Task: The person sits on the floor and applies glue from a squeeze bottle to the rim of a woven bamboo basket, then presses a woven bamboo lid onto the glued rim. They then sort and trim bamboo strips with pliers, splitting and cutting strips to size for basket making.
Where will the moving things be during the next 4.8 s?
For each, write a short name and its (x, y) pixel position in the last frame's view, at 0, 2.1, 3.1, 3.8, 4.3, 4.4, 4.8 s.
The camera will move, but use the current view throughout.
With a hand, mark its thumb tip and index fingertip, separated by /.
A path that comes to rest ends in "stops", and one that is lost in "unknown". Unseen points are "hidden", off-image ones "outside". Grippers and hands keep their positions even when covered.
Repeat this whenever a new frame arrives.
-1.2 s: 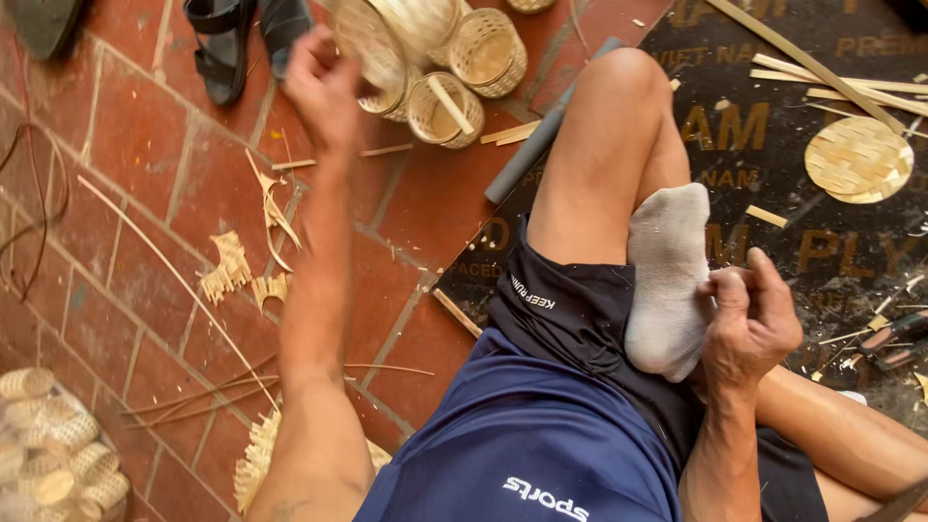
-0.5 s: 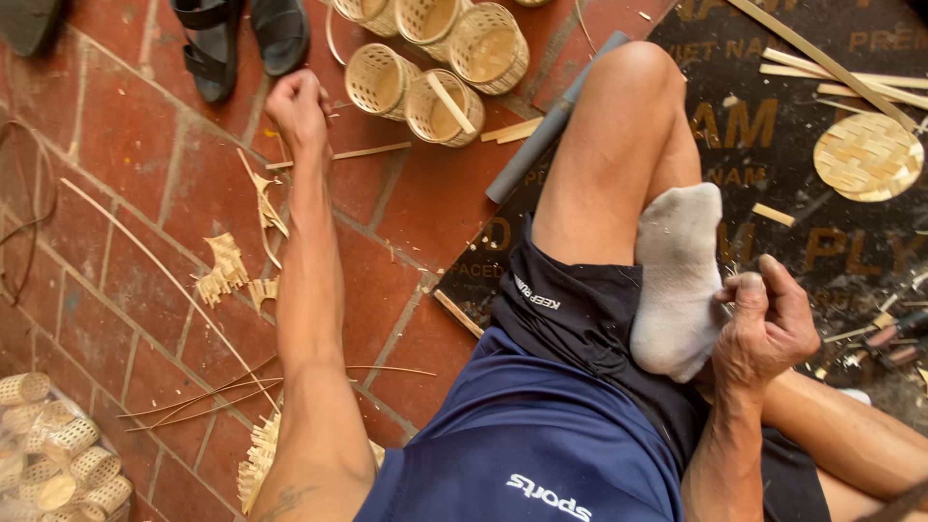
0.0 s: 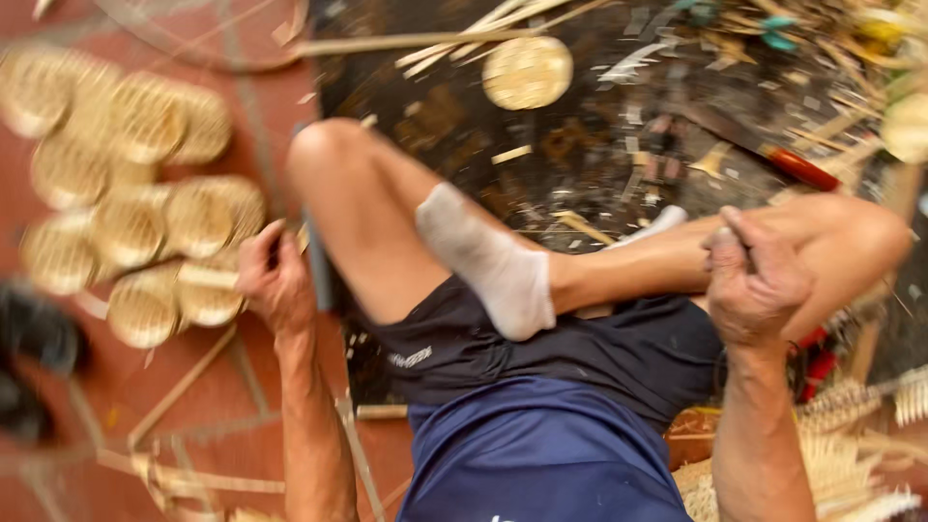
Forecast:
long wide bamboo strip: (413, 41) (413, 41) outside hidden hidden hidden hidden
left hand: (290, 230)/(285, 222) (463, 151)/(460, 146) (414, 19)/(418, 13) unknown
right hand: (722, 226)/(727, 210) (888, 50)/(873, 48) (572, 163)/(571, 149) (576, 174)/(578, 162) stops

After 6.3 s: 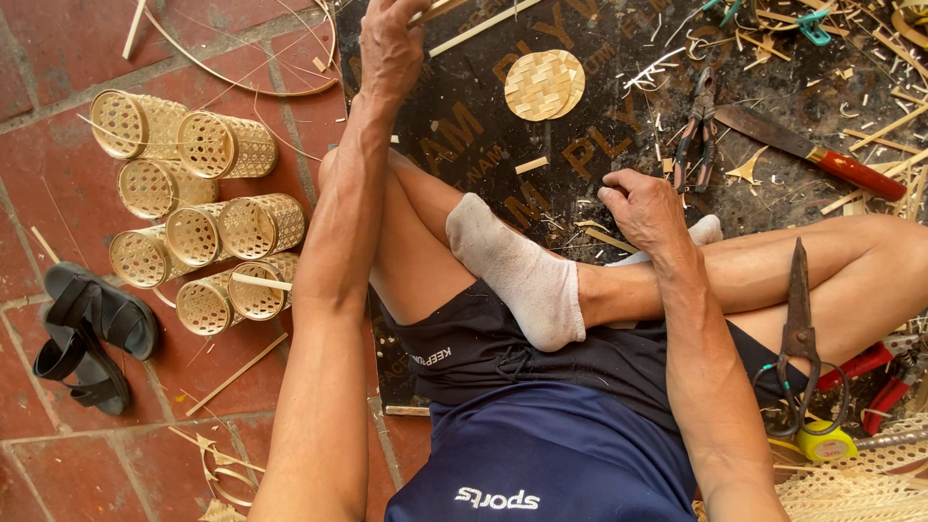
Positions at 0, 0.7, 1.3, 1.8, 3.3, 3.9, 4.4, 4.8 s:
bunch of flat bamboo strips: (461, 17) (474, 17) (492, 22) (540, 21) (514, 11) (502, 9) (495, 15) (496, 14)
left hand: (426, 6)/outside (432, 15)/(430, 9) (453, 28)/(451, 35) (485, 39)/(485, 30) (467, 69)/(460, 46) (457, 63)/(446, 24) stops
right hand: (602, 191)/(605, 179) (601, 192)/(605, 180) (604, 192)/(607, 180) (611, 179)/(610, 171) (796, 71)/(781, 62) outside outside outside

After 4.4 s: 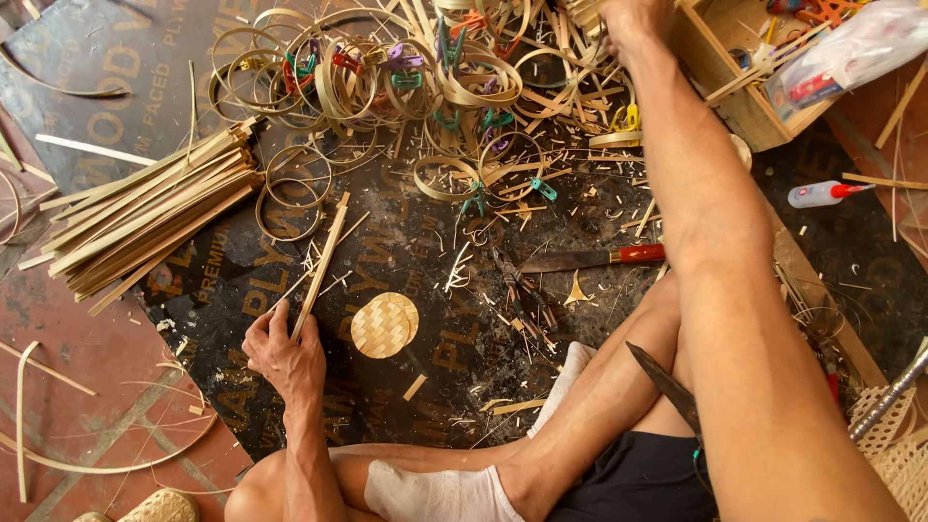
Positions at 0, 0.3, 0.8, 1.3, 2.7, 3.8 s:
bunch of flat bamboo strips: (320, 267) (321, 265) (320, 266) (320, 263) (442, 328) (435, 332)
left hand: (310, 321)/(283, 304) (310, 319)/(283, 303) (310, 319)/(283, 303) (309, 316)/(282, 300) (449, 359)/(455, 324) (424, 323)/(420, 323)
right hand: (613, 4)/(613, 10) outside outside unknown

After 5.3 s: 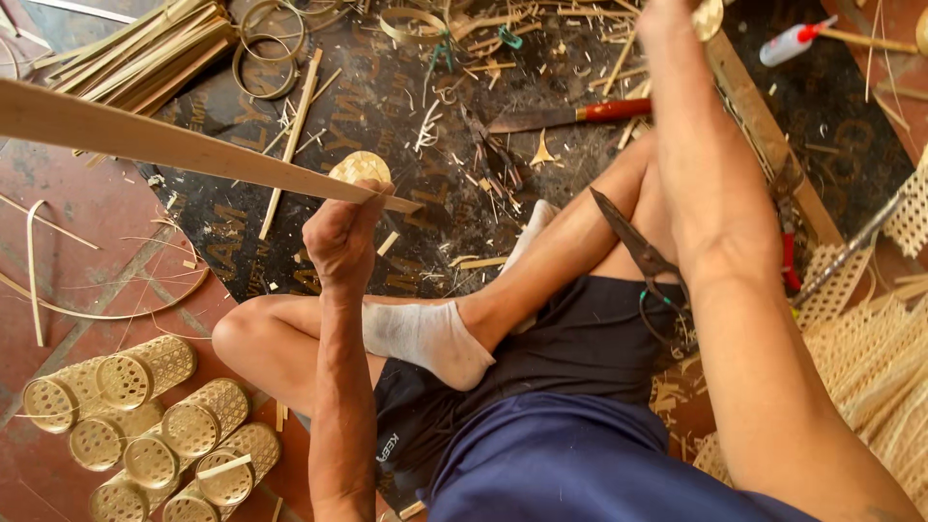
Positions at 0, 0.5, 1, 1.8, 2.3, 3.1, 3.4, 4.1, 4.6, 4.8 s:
bunch of flat bamboo strips: (203, 149) (322, 149) (350, 135) (351, 129) (380, 133) (417, 288) (406, 291) (448, 278) (450, 285) (453, 301)
large black iron scissors: (645, 257) (645, 257) (645, 257) (645, 257) (645, 257) (641, 253) (669, 262) hidden hidden hidden
red-handled pruning shears: (789, 261) (789, 261) (789, 261) (789, 261) (789, 261) (789, 261) (789, 261) (751, 225) (729, 273) (563, 333)
left hand: (381, 194)/(377, 184) (369, 173)/(358, 160) (366, 162)/(366, 147) (375, 172)/(373, 162) (385, 171)/(386, 161) (404, 332)/(403, 333) (386, 329)/(391, 325) (407, 346)/(399, 345) (417, 350)/(428, 341) (424, 359)/(428, 353)

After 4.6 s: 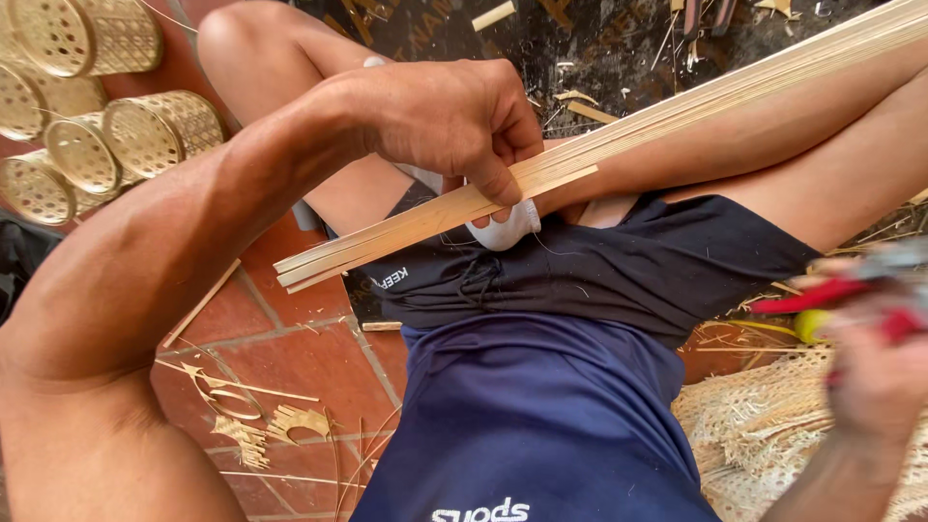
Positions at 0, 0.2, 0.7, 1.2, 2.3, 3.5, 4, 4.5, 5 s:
bunch of flat bamboo strips: (594, 149) (587, 176) (573, 196) (573, 206) (565, 219) (570, 220) (573, 211) (469, 249) (479, 256)
red-handled pruning shears: (863, 290) (666, 271) (633, 269) (628, 278) (621, 290) (624, 295) (619, 280) (662, 273) (644, 291)
left hand: (503, 215)/(518, 208) (508, 231)/(512, 225) (500, 244)/(506, 236) (501, 259)/(521, 250) (494, 252)/(577, 207) (492, 263)/(577, 219) (501, 255)/(574, 215) (520, 247)/(591, 205) (530, 256)/(604, 215)
right hand: (799, 317)/(831, 269) (647, 328)/(680, 242) (608, 323)/(635, 238) (606, 325)/(635, 236) (596, 344)/(620, 259) (598, 343)/(622, 263) (597, 323)/(611, 267) (640, 315)/(647, 272) (618, 335)/(638, 263)

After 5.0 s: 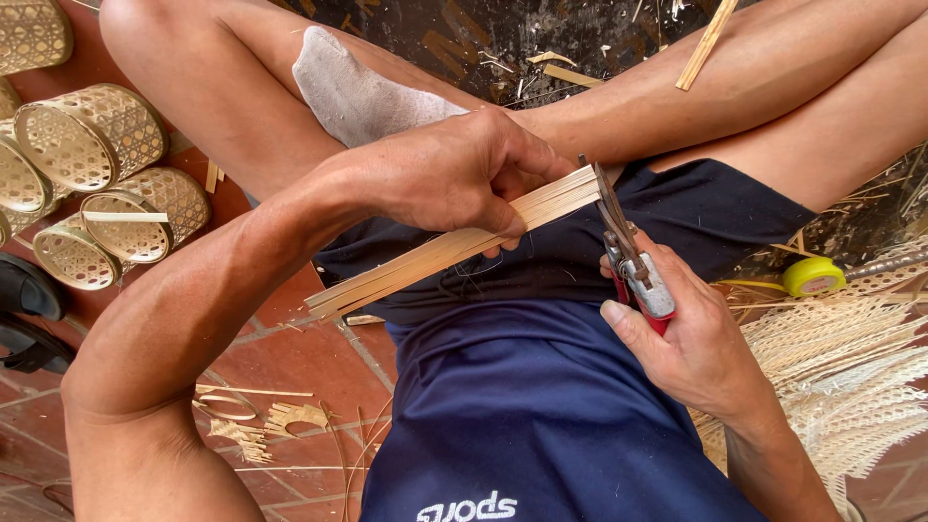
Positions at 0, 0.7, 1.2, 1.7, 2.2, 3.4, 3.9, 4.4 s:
bunch of flat bamboo strips: (455, 244) (451, 250) (448, 253) (446, 260) (461, 251) outside stops
red-handled pruning shears: (632, 264) (632, 270) (627, 275) (629, 277) (684, 225) (671, 218) stops
short thin bamboo strip: hidden hidden hidden hidden hidden (685, 203) (687, 160) (700, 178)
cut length of bamboo strip: (706, 43) (706, 43) (706, 43) (706, 43) (706, 43) (706, 43) outside outside
left hand: (510, 239)/(587, 187) (508, 247)/(585, 204) (504, 252)/(581, 206) (505, 260)/(582, 211) (509, 252)/(574, 198) outside (678, 19)/(664, 4) outside
right hand: (608, 311)/(624, 233) (606, 318)/(616, 239) (604, 321)/(617, 236) (603, 316)/(618, 249) (663, 258)/(726, 190) (797, 141)/(787, 121) (776, 91)/(774, 73) (788, 110)/(782, 88)

